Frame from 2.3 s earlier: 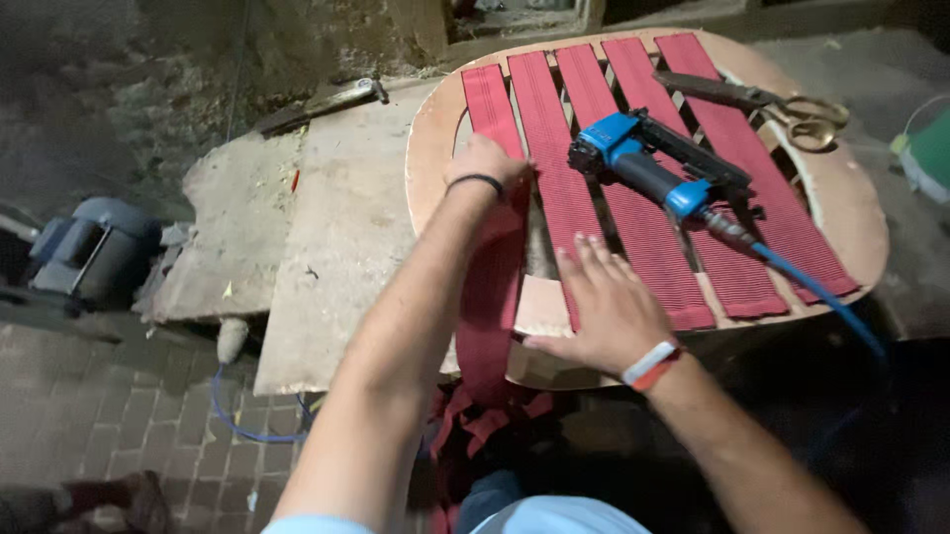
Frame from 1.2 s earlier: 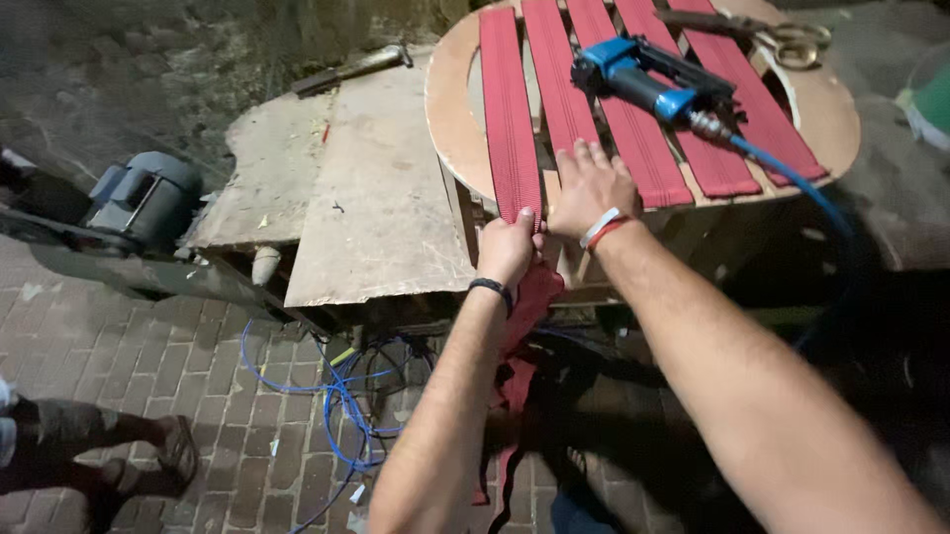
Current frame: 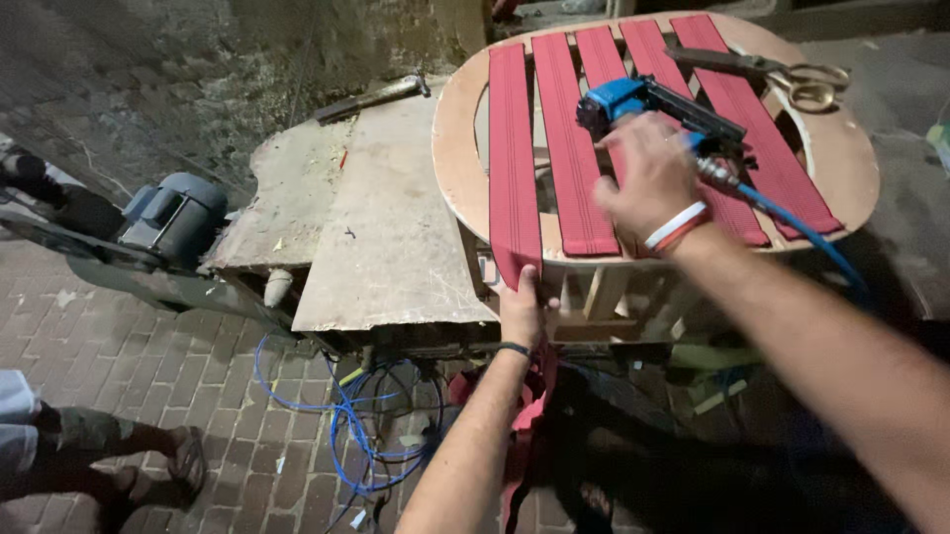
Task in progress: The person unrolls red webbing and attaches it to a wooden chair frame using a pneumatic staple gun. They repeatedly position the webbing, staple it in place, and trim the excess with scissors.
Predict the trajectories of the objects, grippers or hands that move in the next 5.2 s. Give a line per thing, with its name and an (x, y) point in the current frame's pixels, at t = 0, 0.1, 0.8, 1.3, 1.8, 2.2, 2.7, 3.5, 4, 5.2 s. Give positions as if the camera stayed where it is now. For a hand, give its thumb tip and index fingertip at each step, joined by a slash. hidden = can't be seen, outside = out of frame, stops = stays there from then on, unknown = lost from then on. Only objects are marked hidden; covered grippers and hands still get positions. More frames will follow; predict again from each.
blue pneumatic staple gun: (653, 116) (654, 120) (646, 225) (596, 229) (566, 217) (688, 172) (730, 188) stops
large brass-handled scissors: (769, 73) (769, 73) (769, 73) (769, 73) (769, 73) (769, 73) (747, 73) (688, 250) (688, 275) (564, 251)
long red webbing: (522, 282) (522, 281) (541, 282) (557, 275) (554, 272) (523, 294) (476, 312) (508, 324) (528, 319) (528, 327)
left hand: (528, 264)/(541, 272) (528, 262)/(543, 274) (542, 264)/(561, 285) (551, 260)/(571, 277) (556, 257)/(578, 276) (529, 269)/(543, 275) (493, 278)/(491, 274) (503, 274)/(517, 274) (508, 269)/(529, 263) (509, 282)/(528, 278)
right hand: (599, 179)/(606, 137) (627, 165)/(661, 108) (624, 247)/(635, 249) (572, 248)/(578, 255) (542, 231)/(562, 239) (690, 197)/(677, 163) (782, 109)/(790, 88) (724, 305)/(758, 265) (707, 331)/(749, 287) (604, 308)/(623, 279)

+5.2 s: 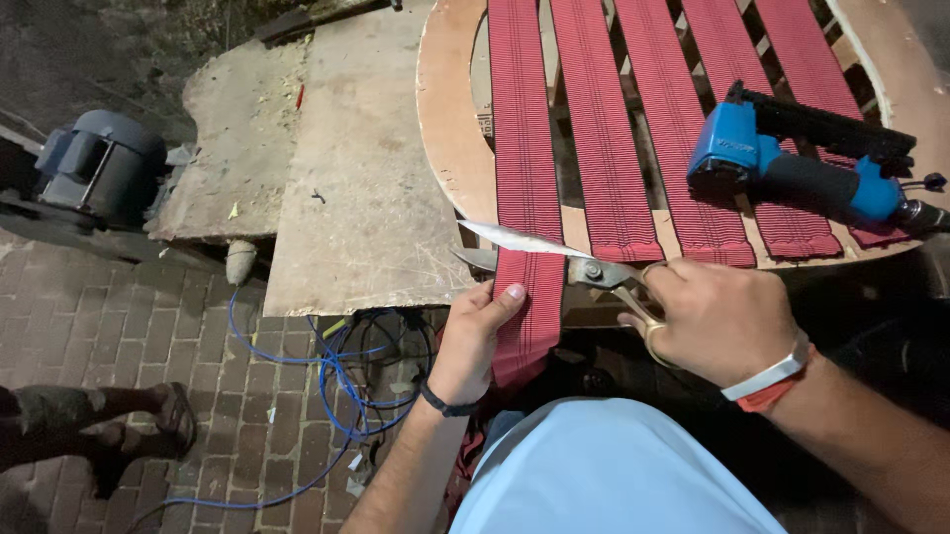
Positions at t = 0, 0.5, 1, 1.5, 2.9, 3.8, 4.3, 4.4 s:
blue pneumatic staple gun: (799, 166) (799, 166) (799, 166) hidden (751, 224) (604, 234) (822, 315) (812, 325)
large brass-handled scissors: (591, 271) (601, 330) (390, 263) (425, 256) (390, 237) stops
long red webbing: (527, 309) (414, 301) (424, 281) (435, 257) stops
left hand: (516, 287)/(536, 278) (365, 244)/(372, 231) unknown
right hand: (627, 324)/(652, 292) (592, 366)/(619, 349) (374, 295)/(404, 296) (407, 262)/(420, 243) (704, 265)/(726, 254) (568, 255)/(603, 266) (771, 331)/(806, 331) (765, 342)/(800, 343)

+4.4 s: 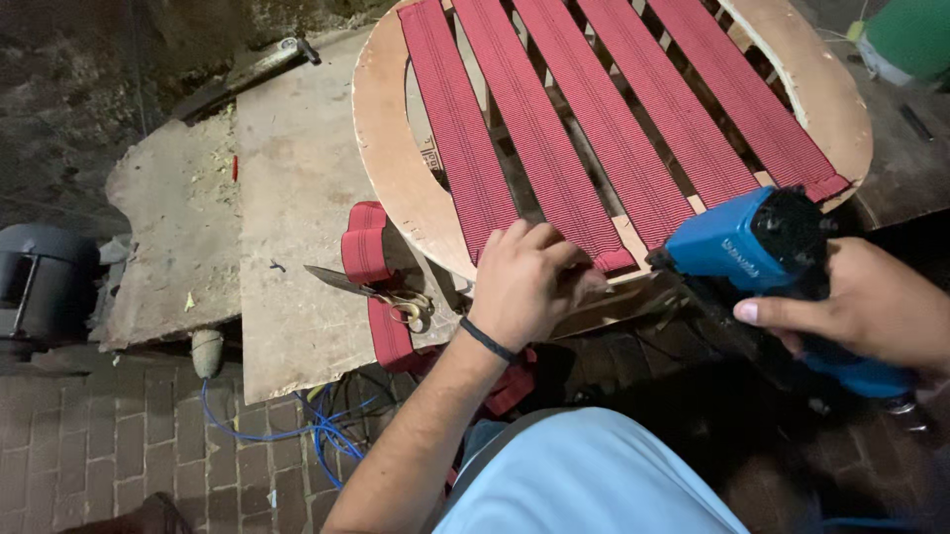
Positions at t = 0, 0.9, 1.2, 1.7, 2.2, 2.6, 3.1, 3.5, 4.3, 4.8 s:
blue pneumatic staple gun: (779, 289) (684, 248) (648, 243) (655, 249) (836, 286) (770, 254) (772, 259) (773, 267) (742, 219) (703, 221)
left hand: (597, 277)/(577, 255) (432, 257)/(437, 241) (413, 264)/(416, 249) (414, 271)/(415, 259) (671, 284)/(661, 247) (636, 262)/(645, 238) (655, 263)/(653, 231) (626, 264)/(636, 219) (634, 230)/(623, 207) (545, 215)/(552, 175)
right hand: (742, 314)/(772, 308) (647, 286)/(680, 285) (597, 290)/(628, 285) (597, 287)/(622, 268) (820, 307)/(849, 306) (798, 282)/(822, 277) (774, 286)/(800, 281) (776, 279)/(787, 277) (754, 247)/(787, 241) (704, 256)/(735, 252)

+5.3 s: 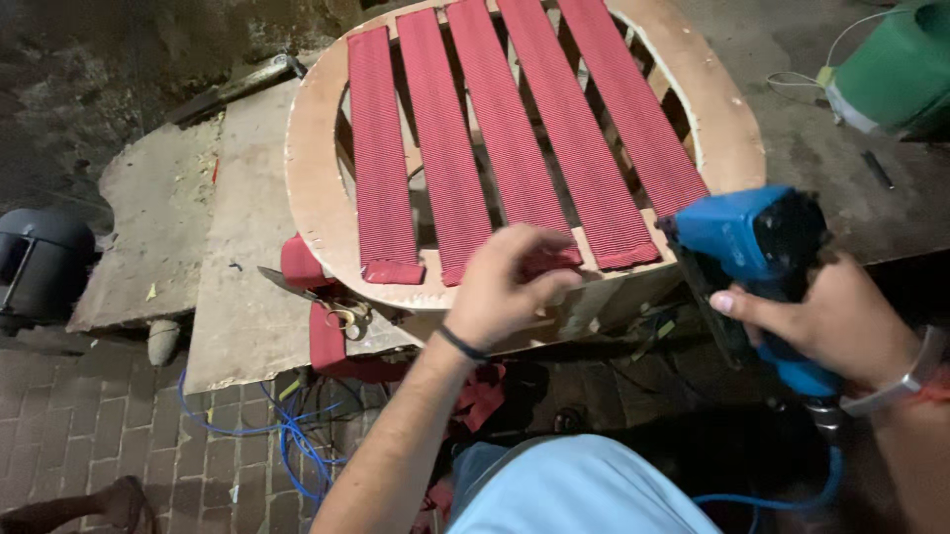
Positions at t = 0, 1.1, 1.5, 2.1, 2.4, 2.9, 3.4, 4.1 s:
blue pneumatic staple gun: (764, 282) (749, 245) (709, 249) (836, 265) (852, 276) (817, 223) (770, 234) (715, 337)
left hand: (569, 274)/(558, 238) (602, 247)/(581, 241) (534, 210)/(528, 193) (663, 260)/(649, 235) (680, 233)/(659, 226) (653, 224)/(638, 207) (600, 197)/(613, 165) (421, 262)/(420, 241)
right hand: (716, 304)/(739, 299) (707, 272)/(747, 286) (666, 282)/(704, 287) (786, 278)/(818, 291) (800, 288)/(825, 290) (765, 246)/(821, 264) (724, 255)/(768, 266) (674, 342)/(683, 347)

